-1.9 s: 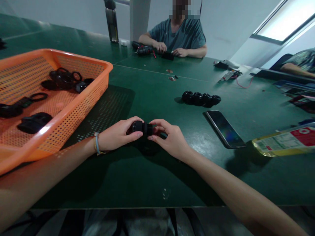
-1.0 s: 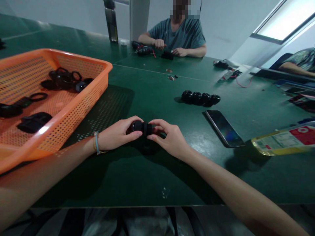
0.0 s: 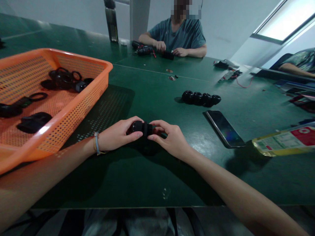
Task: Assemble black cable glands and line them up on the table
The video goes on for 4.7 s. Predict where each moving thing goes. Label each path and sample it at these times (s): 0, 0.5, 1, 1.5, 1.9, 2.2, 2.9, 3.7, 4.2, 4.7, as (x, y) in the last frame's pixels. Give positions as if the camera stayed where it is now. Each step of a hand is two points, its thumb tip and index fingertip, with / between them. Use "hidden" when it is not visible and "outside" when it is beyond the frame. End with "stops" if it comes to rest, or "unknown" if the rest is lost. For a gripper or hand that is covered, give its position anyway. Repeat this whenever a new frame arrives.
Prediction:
black cable gland: (144, 129) (144, 129) (144, 129) (145, 131) (146, 133) (146, 134) stops
left hand: (143, 133)/(144, 126) (143, 133)/(144, 127) (143, 134)/(144, 127) (144, 138)/(145, 129) (147, 135)/(146, 132) (147, 144)/(144, 134) (145, 148)/(143, 134) (148, 140)/(141, 138) (146, 144)/(143, 136) (144, 148)/(142, 135)
right hand: (148, 136)/(146, 128) (148, 136)/(146, 129) (148, 135)/(146, 129) (149, 135)/(147, 134) (143, 144)/(145, 126) stops

